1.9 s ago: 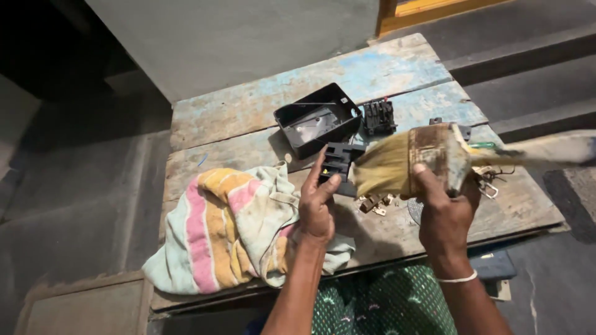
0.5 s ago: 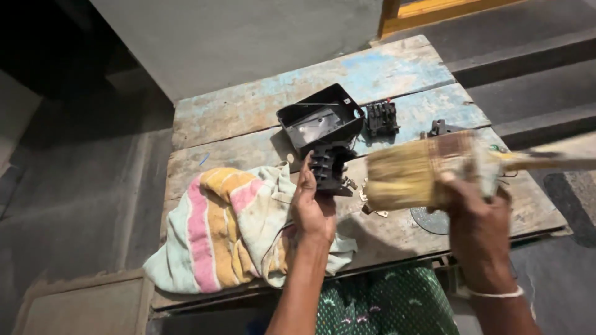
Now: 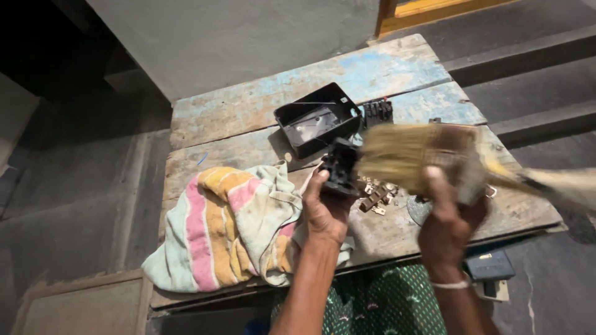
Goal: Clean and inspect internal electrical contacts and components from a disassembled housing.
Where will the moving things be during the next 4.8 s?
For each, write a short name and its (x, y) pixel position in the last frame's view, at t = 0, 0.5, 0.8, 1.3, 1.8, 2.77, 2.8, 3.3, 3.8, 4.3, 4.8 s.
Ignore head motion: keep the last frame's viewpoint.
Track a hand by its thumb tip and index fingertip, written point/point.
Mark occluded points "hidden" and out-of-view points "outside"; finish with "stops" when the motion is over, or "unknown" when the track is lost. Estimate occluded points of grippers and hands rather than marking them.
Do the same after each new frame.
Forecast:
wide worn paintbrush: (461, 163) (464, 163) (445, 161) (410, 158) (433, 158) (437, 187) (437, 190) (424, 194) (460, 182) (421, 178) (408, 183)
black ribbed contactor block: (341, 168) (332, 172) (327, 173) (322, 177) (329, 173) (332, 172) (331, 171) (329, 166) (336, 166) (323, 168) (319, 166)
left hand: (324, 174)/(329, 163) (308, 177)/(323, 164) (305, 176)/(317, 166) (309, 172)/(325, 162) (306, 172)/(321, 163) (309, 168)/(323, 159) (309, 167)/(323, 158) (312, 163)/(331, 153) (313, 163)/(326, 149) (307, 167)/(321, 158) (300, 167)/(309, 158)
right hand: (428, 170)/(448, 151) (428, 172)/(442, 155) (414, 176)/(419, 158) (401, 175)/(405, 162) (412, 179)/(414, 169) (417, 215)/(414, 200) (418, 217)/(414, 203) (418, 204)/(420, 200) (426, 203)/(424, 193) (401, 195)/(406, 184) (402, 194)/(401, 184)

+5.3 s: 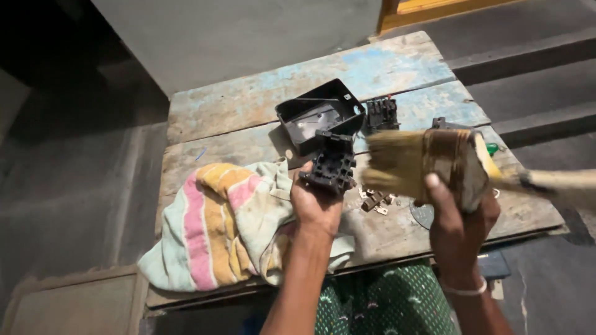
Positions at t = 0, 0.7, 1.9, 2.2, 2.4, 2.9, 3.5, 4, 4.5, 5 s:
wide worn paintbrush: (461, 169) (433, 214) (498, 182) (425, 170) (490, 177) (430, 162) (436, 162) (475, 154) (437, 173) (469, 158)
black ribbed contactor block: (332, 164) (326, 167) (340, 169) (322, 169) (338, 171) (320, 175) (365, 192) (353, 186) (338, 178) (344, 175)
left hand: (308, 163)/(320, 153) (314, 161)/(333, 149) (321, 160)/(338, 146) (322, 162)/(338, 155) (317, 163)/(333, 150) (309, 171)/(318, 154) (350, 188)/(355, 158) (374, 189)/(357, 158) (337, 185)/(337, 156) (348, 181)/(340, 151)
right hand: (421, 176)/(431, 162) (402, 214)/(405, 191) (466, 187)/(504, 154) (397, 189)/(404, 176) (453, 195)/(467, 176) (411, 167)/(420, 157) (410, 176)/(415, 157) (443, 181)/(446, 161) (429, 196)/(428, 187) (430, 172)/(433, 162)

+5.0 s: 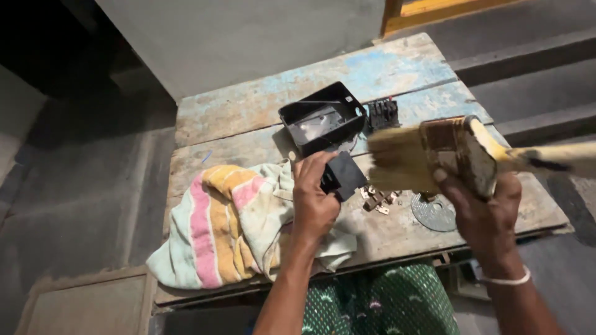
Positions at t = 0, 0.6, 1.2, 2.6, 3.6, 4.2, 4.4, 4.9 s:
wide worn paintbrush: (466, 156) (430, 164) (444, 170) (437, 162) (443, 157) (409, 171) (410, 171) (418, 162)
black ribbed contactor block: (343, 176) (332, 184) (353, 178) (342, 193) (348, 204) (351, 205) (344, 200) (342, 199)
left hand: (347, 182)/(338, 153) (332, 195)/(340, 158) (343, 204)/(347, 156) (350, 221)/(335, 159) (353, 226)/(339, 161) (357, 228)/(341, 162) (349, 224)/(328, 164) (323, 214)/(334, 170)
right hand: (427, 172)/(430, 162) (422, 183)/(427, 159) (429, 185)/(427, 178) (452, 182)/(421, 161) (435, 183)/(411, 163) (420, 192)/(404, 162) (423, 193)/(403, 164) (415, 186)/(400, 163)

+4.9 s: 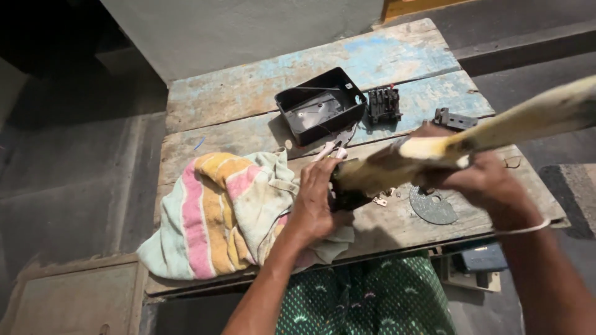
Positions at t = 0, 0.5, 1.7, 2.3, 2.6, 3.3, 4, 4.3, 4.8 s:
wide worn paintbrush: (426, 154) (440, 142) (455, 141) (430, 141) (425, 139) (435, 127) (424, 128) (393, 142) (429, 136)
black ribbed contactor block: (345, 189) (351, 186) (344, 176) (337, 175) (332, 178) (329, 174) (331, 181) (327, 183) (331, 177)
left hand: (325, 203)/(338, 159) (344, 209)/(339, 155) (348, 203)/(317, 138) (341, 202)/(315, 136) (342, 201)/(313, 135) (329, 200)/(324, 139) (338, 204)/(334, 156) (340, 211)/(308, 133) (333, 203)/(306, 135)
right hand: (422, 179)/(406, 154) (440, 165)/(430, 152) (453, 172)/(439, 133) (434, 172)/(426, 164) (427, 162)/(422, 153) (418, 154)/(416, 140) (441, 134)/(433, 126) (424, 145)/(418, 127) (444, 152)/(430, 135)

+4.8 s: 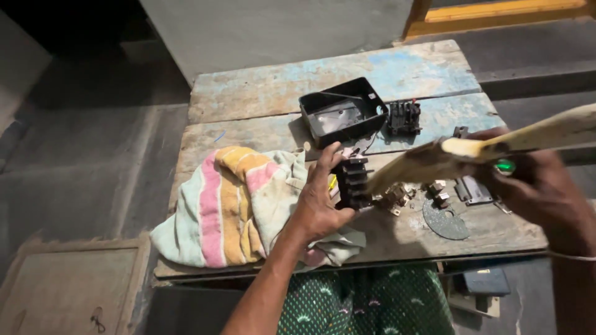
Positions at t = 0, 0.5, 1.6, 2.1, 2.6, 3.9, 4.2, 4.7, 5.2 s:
wide worn paintbrush: (456, 153) (458, 153) (485, 157) (483, 131) (481, 111) (366, 179) (376, 178) (460, 204) (489, 208)
black ribbed contactor block: (354, 183) (353, 194) (358, 185) (347, 178) (356, 188) (335, 212) (345, 206) (385, 188) (369, 179)
left hand: (353, 209)/(334, 140) (357, 208)/(334, 140) (352, 215)/(327, 144) (347, 209)/(318, 139) (360, 222)/(325, 144) (316, 217)/(319, 173) (332, 212)/(337, 179) (367, 218)/(391, 157) (356, 206)/(371, 151)
right hand: (470, 170)/(457, 152) (458, 164)/(458, 144) (521, 152)/(506, 142) unknown

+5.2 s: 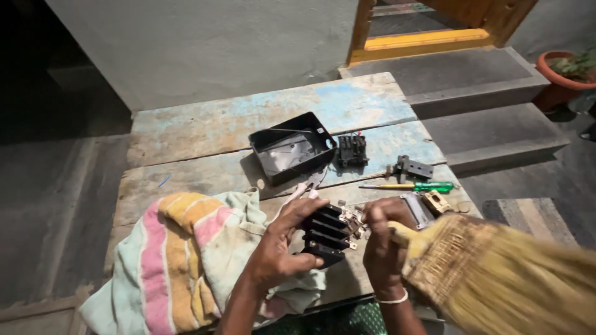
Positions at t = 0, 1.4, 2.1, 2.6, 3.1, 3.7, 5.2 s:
wide worn paintbrush: (442, 256) (364, 193) (355, 197) (399, 184) (382, 196) (390, 191) (386, 210)
black ribbed contactor block: (326, 234) (269, 202) (281, 224) (283, 214) (286, 220) (296, 229) (296, 230)
left hand: (315, 265)/(325, 203) (278, 225)/(267, 174) (283, 245)/(278, 181) (288, 246)/(273, 185) (291, 253)/(279, 188) (298, 259)/(276, 182) (303, 256)/(284, 182)
right hand: (371, 210)/(373, 219) (396, 201)/(386, 184) (390, 195)/(376, 188) (435, 196)/(428, 175) (428, 198)/(410, 183) (428, 202)/(418, 183) (424, 212)/(407, 201)

